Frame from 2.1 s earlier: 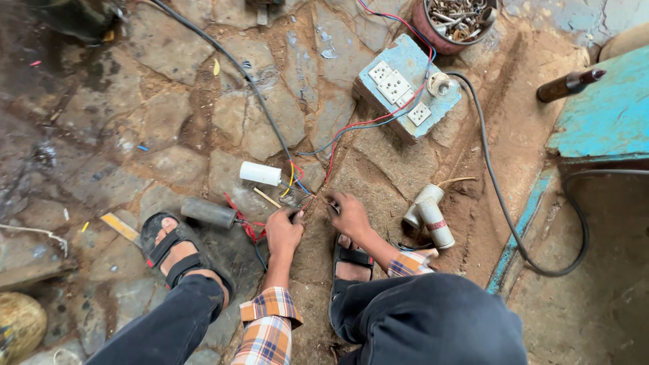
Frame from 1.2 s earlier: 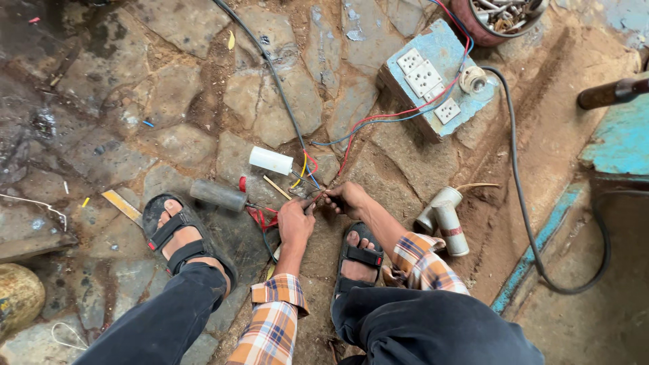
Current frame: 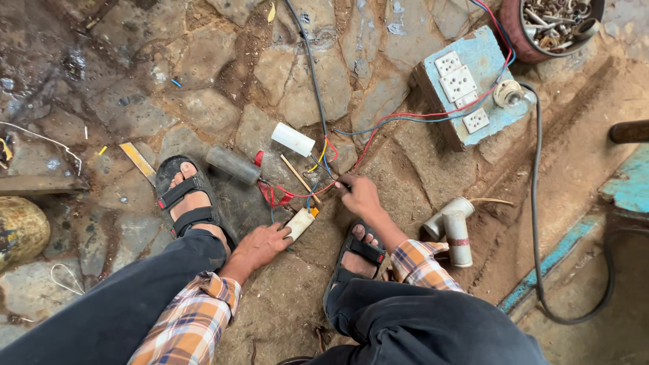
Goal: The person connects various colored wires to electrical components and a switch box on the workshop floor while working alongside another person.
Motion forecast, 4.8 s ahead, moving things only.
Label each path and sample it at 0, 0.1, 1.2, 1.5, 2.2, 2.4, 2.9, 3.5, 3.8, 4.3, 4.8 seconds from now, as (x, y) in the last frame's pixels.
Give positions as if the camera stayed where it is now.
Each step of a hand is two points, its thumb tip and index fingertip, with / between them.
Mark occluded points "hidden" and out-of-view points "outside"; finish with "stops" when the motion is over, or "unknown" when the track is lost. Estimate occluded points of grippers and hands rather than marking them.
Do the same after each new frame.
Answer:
red and blue wire pair: (426, 118) (426, 118) (444, 114) (444, 114) (444, 161) (433, 153) (444, 135) (551, 265) (537, 261) (530, 255) (532, 260)
cream cylindrical capacitor with leads: (300, 224) (301, 223) (306, 221) (311, 217) (304, 223) stops
left hand: (278, 244)/(286, 240) (280, 246)/(291, 237) (312, 194)/(305, 195) (316, 184)/(308, 187) (437, 161)/(435, 147) (474, 156)/(476, 166) (467, 158)/(468, 157) (332, 179)/(336, 186) (336, 186)/(335, 187) (346, 176)/(346, 176) (357, 184)/(355, 185)
right hand: (338, 185)/(341, 180) (339, 182)/(341, 185) (360, 192)/(360, 193) (399, 158)/(400, 154) (460, 157)/(462, 157) (435, 198)/(456, 179) (572, 86)/(579, 72) (585, 226)/(586, 212) (361, 182)/(365, 165) (357, 171)/(354, 167) (370, 169)/(371, 169)

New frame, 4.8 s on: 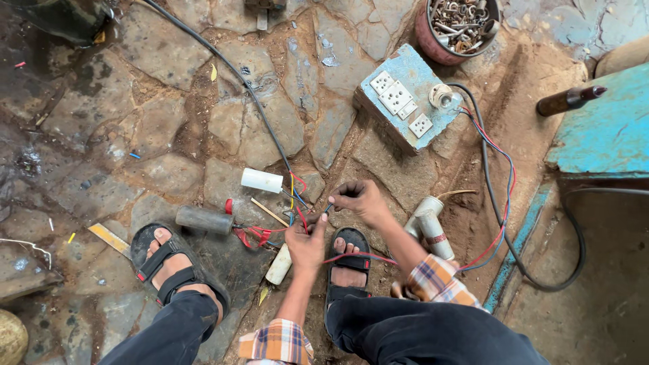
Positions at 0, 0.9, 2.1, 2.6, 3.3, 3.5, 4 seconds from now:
left hand: (324, 217)/(322, 217) (309, 186)/(300, 194) (315, 190)/(317, 187) stops

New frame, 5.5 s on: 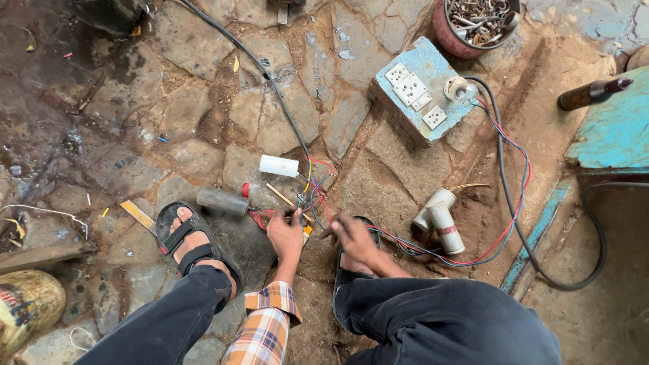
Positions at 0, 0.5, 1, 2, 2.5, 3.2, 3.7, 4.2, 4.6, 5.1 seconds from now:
red and blue wire pair: (499, 246) (498, 249) (495, 248) (473, 259) (475, 267) (462, 253) (461, 250) (460, 252) (459, 246) (463, 238)
cream cylindrical capacitor with leads: (303, 239) (303, 240) (288, 248) (309, 235) stops
left hand: (298, 209)/(293, 210) (302, 213)/(296, 212) (323, 205)/(325, 209) (290, 214)/(295, 217) (296, 215)/(299, 223) (296, 218)/(302, 226) (290, 216)/(295, 224) (291, 218)/(295, 226) (293, 217)/(297, 225) (298, 223)/(301, 233)
right hand: (335, 224)/(334, 225) (334, 215)/(331, 215) (334, 223)/(332, 217) (510, 138)/(514, 132) (513, 108)/(514, 110) (445, 60)/(453, 55) (446, 65)/(450, 63) (438, 68)/(442, 67) (425, 64)/(429, 60) (431, 64)/(428, 67)

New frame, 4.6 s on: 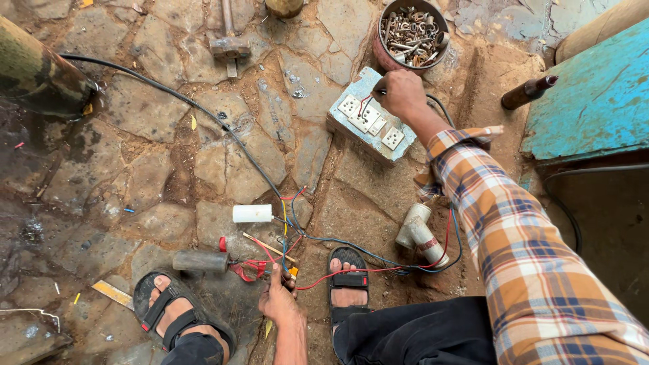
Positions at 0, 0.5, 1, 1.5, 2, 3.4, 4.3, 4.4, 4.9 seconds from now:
red and blue wire pair: (444, 262) (447, 252) (446, 246) (447, 246) (451, 248) (449, 269) (423, 275) (419, 275) (450, 266)
cream cylindrical capacitor with leads: (288, 283) (290, 283) (281, 282) (277, 297) (278, 297) (281, 286) (276, 305) stops
left hand: (275, 266)/(281, 273) (282, 270)/(287, 279) (293, 269)/(297, 278) (297, 269)/(299, 277) (296, 268)/(299, 277) (285, 269)/(289, 278) (281, 261)/(287, 271) (281, 259)/(286, 269) (281, 263)/(285, 274)
right hand: (373, 97)/(376, 92) (379, 95)/(377, 98) (370, 92)/(371, 93) (369, 88)/(373, 94) (372, 90)/(375, 92) (380, 101)/(380, 108) (369, 150)/(378, 150) (370, 148)/(378, 148) (384, 100)/(388, 99)

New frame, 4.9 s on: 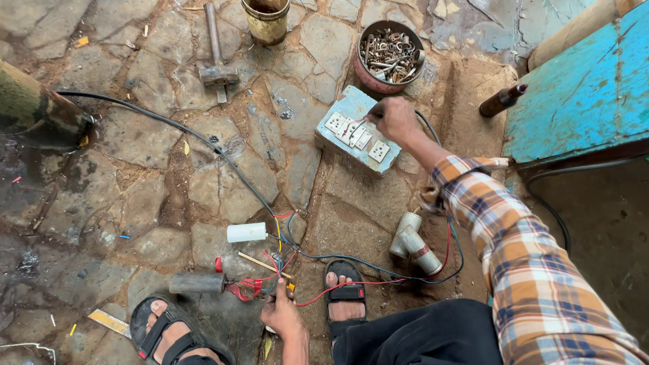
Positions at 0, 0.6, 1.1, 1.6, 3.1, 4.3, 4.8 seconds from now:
red and blue wire pair: (444, 272) (442, 261) (439, 262) (438, 249) (436, 218) (351, 122) (349, 121)
cream cylindrical capacitor with leads: (275, 320) (274, 314) (276, 303) (275, 307) (268, 313) stops
right hand: (368, 117)/(371, 115) (362, 119)/(367, 116) (365, 120)/(372, 117) (358, 121)/(363, 118) (356, 121)/(356, 118) (360, 121)/(363, 118) (360, 121)/(365, 117)

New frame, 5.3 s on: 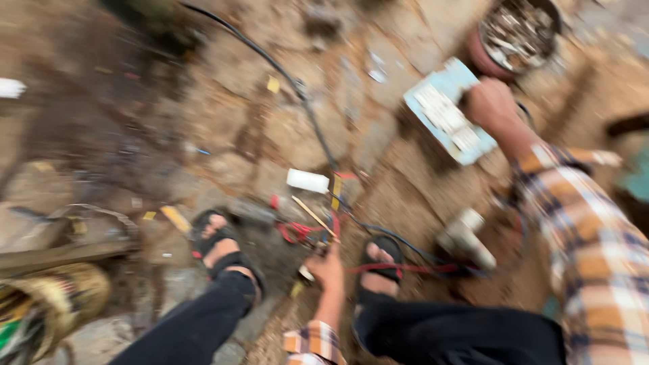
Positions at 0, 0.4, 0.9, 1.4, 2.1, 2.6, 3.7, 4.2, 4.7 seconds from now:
red and blue wire pair: (487, 271) (513, 265) (511, 226) (513, 252) (519, 258) (523, 257) (519, 259) (519, 253) (519, 250)
cream cylindrical capacitor with leads: (309, 270) (319, 267) (318, 266) (321, 264) (333, 255) (336, 254) (334, 258) (333, 254) hidden
left hand: (337, 241)/(331, 249) (338, 241)/(340, 251) (342, 238)/(344, 240) (360, 237)/(359, 239) (333, 234)/(329, 229) (330, 233)/(326, 229) (330, 237)/(327, 232) stops
right hand: (467, 106)/(473, 104) (470, 108)/(478, 108) (441, 145)/(454, 144) (374, 251)/(372, 242) (385, 232)/(389, 231) (384, 232)/(388, 231) (381, 233)/(385, 231) (379, 232)/(382, 230) (377, 234)/(380, 229)

